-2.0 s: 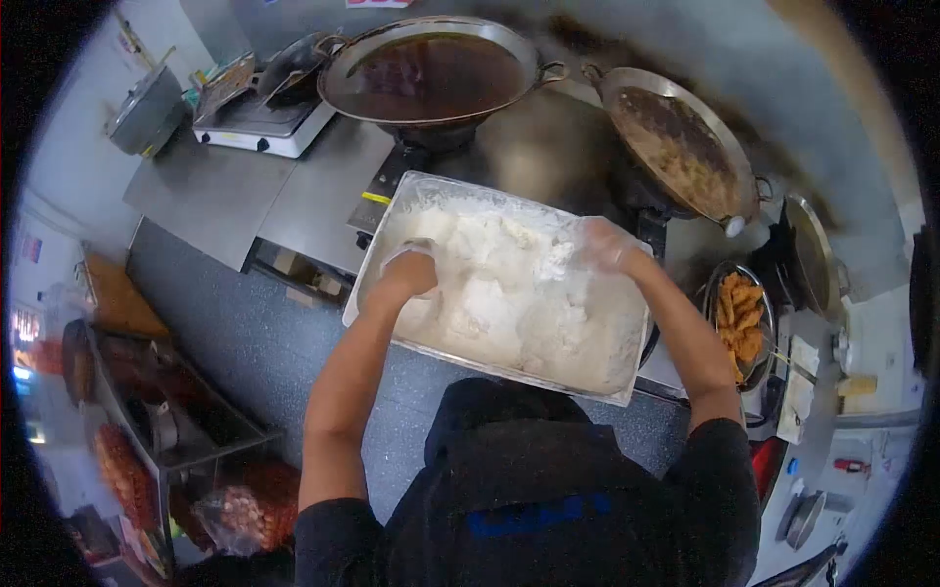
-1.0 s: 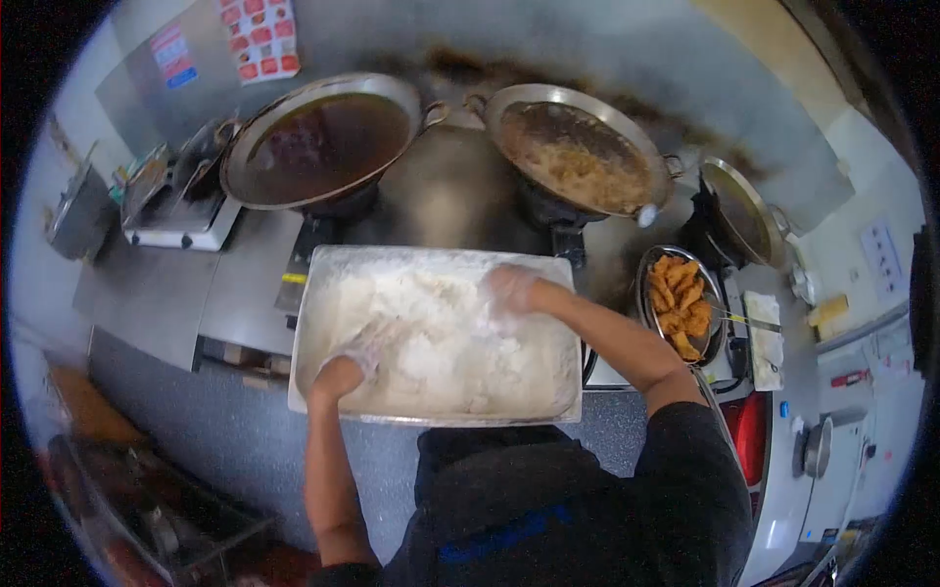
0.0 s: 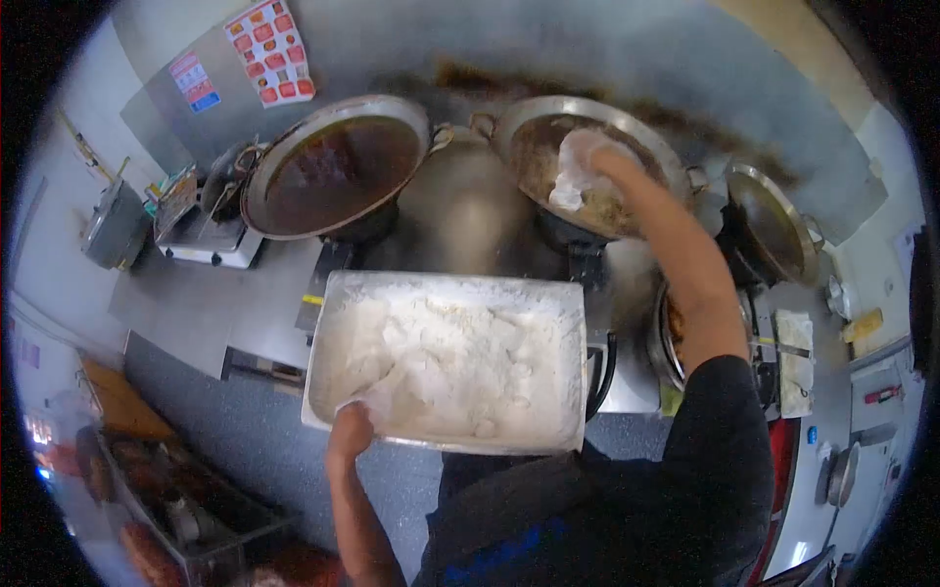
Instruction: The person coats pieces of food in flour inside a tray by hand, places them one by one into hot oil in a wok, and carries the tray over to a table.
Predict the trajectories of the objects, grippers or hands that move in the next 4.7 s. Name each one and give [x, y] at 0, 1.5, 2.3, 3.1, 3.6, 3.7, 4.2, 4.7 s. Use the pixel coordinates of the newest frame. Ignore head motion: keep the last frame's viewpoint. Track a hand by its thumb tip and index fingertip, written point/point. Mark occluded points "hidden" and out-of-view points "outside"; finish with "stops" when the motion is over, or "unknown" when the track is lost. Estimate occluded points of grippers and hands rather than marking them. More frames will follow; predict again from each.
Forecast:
flour-coated chicken piece: hidden [521, 357] [520, 337] [627, 139] [644, 162] [643, 167] hidden hidden
left hand: [368, 415]/[366, 411] [366, 518]/[369, 514] [371, 510]/[376, 508] [430, 504]/[435, 503] [454, 526]/[455, 527] [458, 529]/[458, 530] [441, 521]/[444, 518] [400, 527]/[405, 523]
right hand: [578, 171]/[578, 165] [516, 348]/[524, 332] [519, 331]/[519, 311] [650, 94]/[634, 77] [656, 141]/[660, 141] [654, 143]/[658, 144] [602, 148]/[584, 134] [503, 339]/[508, 323]

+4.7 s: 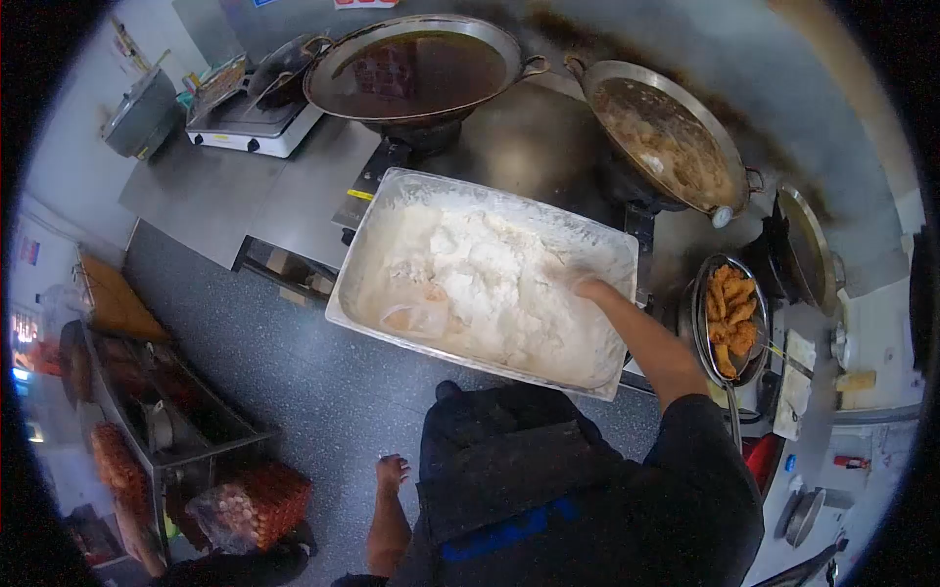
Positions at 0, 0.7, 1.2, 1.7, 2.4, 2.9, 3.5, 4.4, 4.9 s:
flour-coated chicken piece: hidden [546, 282] [566, 274] [560, 274] [575, 253] [586, 249] [681, 124] [657, 128] hidden
left hand: [395, 457]/[400, 453] [368, 452]/[373, 451] [379, 456]/[384, 456] [386, 460]/[391, 461] [404, 463]/[410, 464] [435, 460]/[440, 462] [454, 449]/[459, 451] [444, 417]/[434, 416] [706, 282]/[693, 256]
right hand: [548, 275]/[552, 263] [554, 270]/[557, 269] [569, 267]/[578, 258] [560, 266]/[568, 255] [580, 244]/[585, 239] [591, 238]/[588, 238] [693, 94]/[685, 73] [685, 73]/[677, 68] [765, 167]/[708, 105]

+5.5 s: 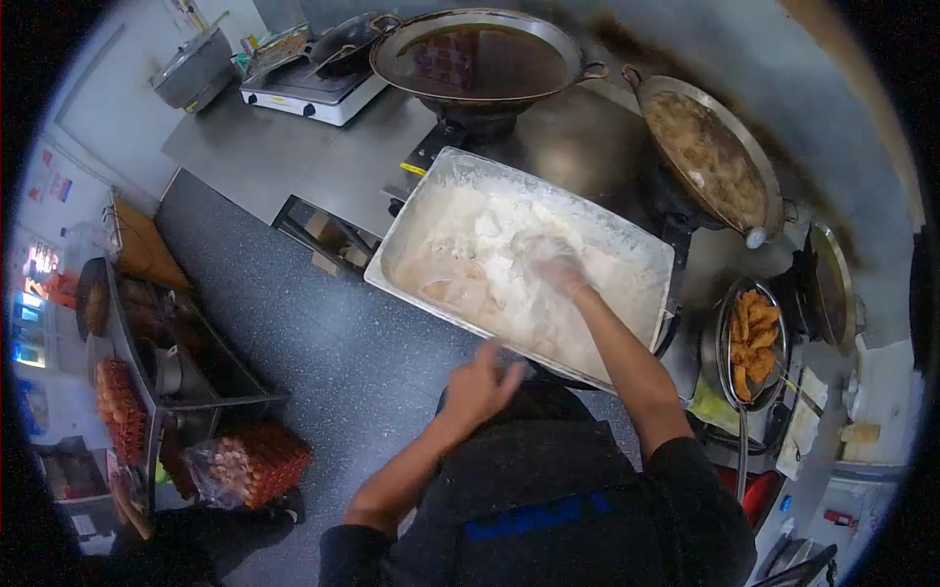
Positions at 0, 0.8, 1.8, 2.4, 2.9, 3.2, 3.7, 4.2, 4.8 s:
flour-coated chicken piece: hidden [510, 243] [604, 244] [615, 245] [712, 175] [740, 123] [691, 123] hidden hidden
left hand: [515, 367]/[497, 342] [398, 437]/[390, 434] [391, 438]/[386, 437] [399, 447]/[405, 454] [442, 439]/[445, 442] [462, 450]/[457, 452] [477, 478]/[477, 484] [440, 463]/[442, 463] [399, 434]/[400, 439]
right hand: [527, 261]/[527, 247] [511, 247]/[513, 230] [611, 227]/[613, 227] [615, 244]/[623, 239] [752, 146]/[741, 129] [762, 100]/[761, 95] [707, 109]/[707, 107] [691, 75]/[675, 59] [498, 234]/[494, 219]

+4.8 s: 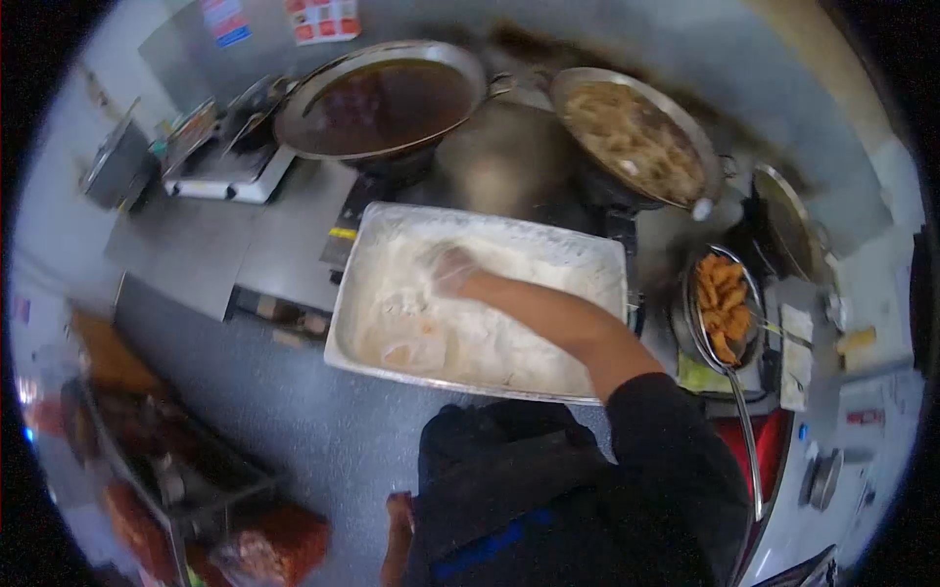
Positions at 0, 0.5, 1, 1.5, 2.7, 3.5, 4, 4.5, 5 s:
flour-coated chicken piece: hidden hidden hidden hidden [529, 300] [544, 325] [542, 313] [729, 158] [695, 139]
left hand: [405, 489]/[408, 493] [387, 483]/[391, 483] [366, 446]/[366, 447] [380, 447]/[376, 449] [634, 387]/[628, 379] [600, 332]/[591, 325] [652, 396]/[643, 391] [501, 496]/[496, 497] [521, 475]/[518, 477]
right hand: [443, 281]/[435, 265] [427, 275]/[421, 269] [438, 271]/[440, 265] [419, 265]/[421, 260] [538, 321]/[531, 310] [556, 336]/[547, 331] [556, 329]/[550, 323] [739, 129]/[728, 108] [697, 112]/[700, 111]

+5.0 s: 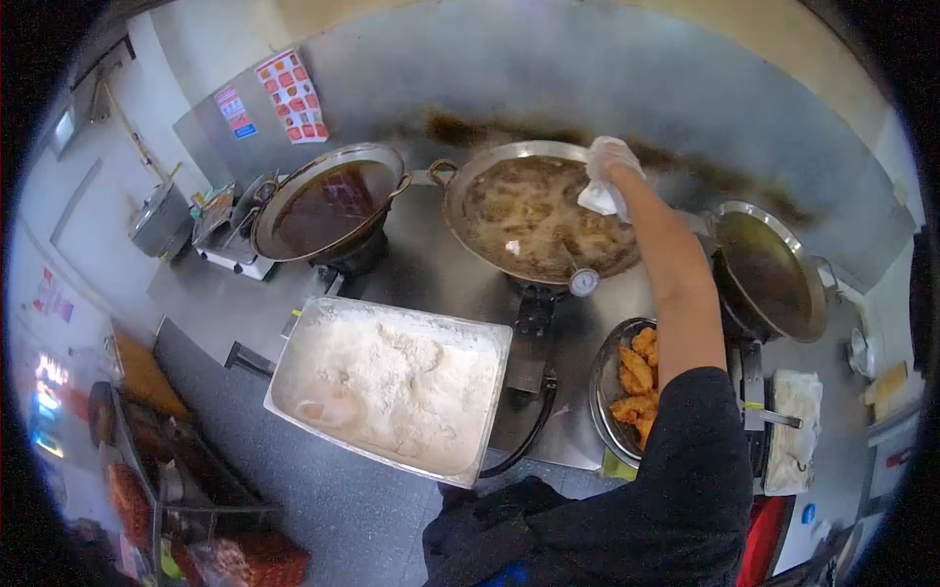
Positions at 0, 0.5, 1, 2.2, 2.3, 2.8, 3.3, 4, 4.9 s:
left hand: [429, 537]/[429, 539] [406, 578]/[404, 578] [325, 516]/[327, 517] [336, 545]/[340, 546] [340, 551]/[343, 552] [335, 535]/[338, 534] [347, 545]/[350, 545] [335, 538]/[339, 538] [334, 541]/[338, 541]
right hand: [593, 164]/[602, 161] [566, 153]/[571, 145] [380, 355]/[384, 346] [426, 358]/[431, 345] [424, 360]/[427, 345] [445, 360]/[446, 351] [451, 353]/[458, 353] [439, 361]/[457, 353] [427, 350]/[437, 348]

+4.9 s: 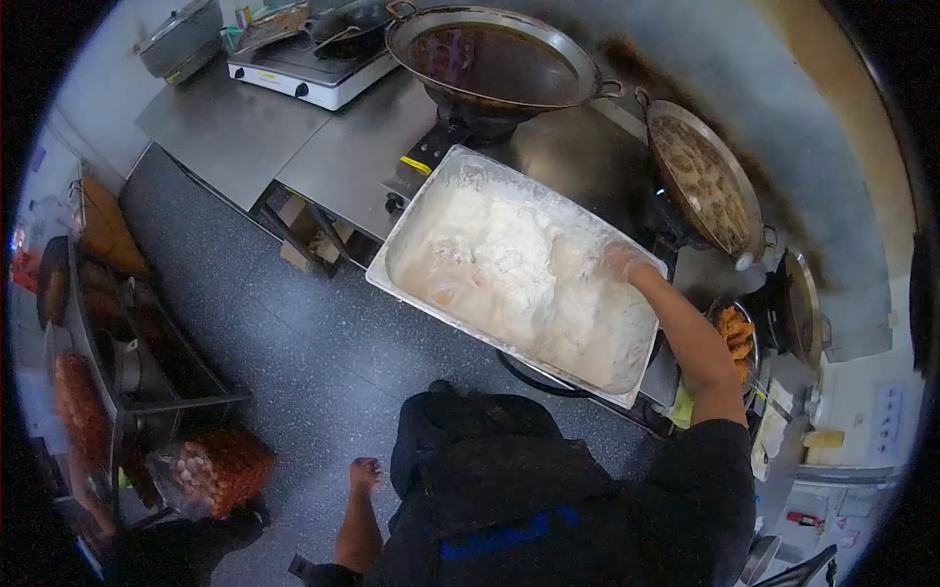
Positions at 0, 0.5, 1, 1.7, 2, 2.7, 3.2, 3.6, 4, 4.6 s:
flour-coated chicken piece: [598, 267] [617, 256] [627, 261] [749, 173] [750, 169] hidden hidden hidden hidden hidden
left hand: [375, 461]/[379, 461] [373, 461]/[376, 460] [379, 454]/[384, 457] [417, 443]/[420, 446] [469, 450]/[464, 450] [466, 482]/[461, 481] [432, 457]/[432, 456] [403, 474]/[407, 473] [394, 444]/[397, 443] [392, 462]/[395, 463]
right hand: [601, 261]/[606, 261] [621, 255]/[624, 249] [630, 253]/[630, 248] [780, 164]/[776, 166] [761, 162]/[761, 164] [791, 125]/[782, 119] [591, 322]/[583, 319] [548, 362]/[540, 355] [546, 345]/[538, 324] [577, 295]/[573, 285]

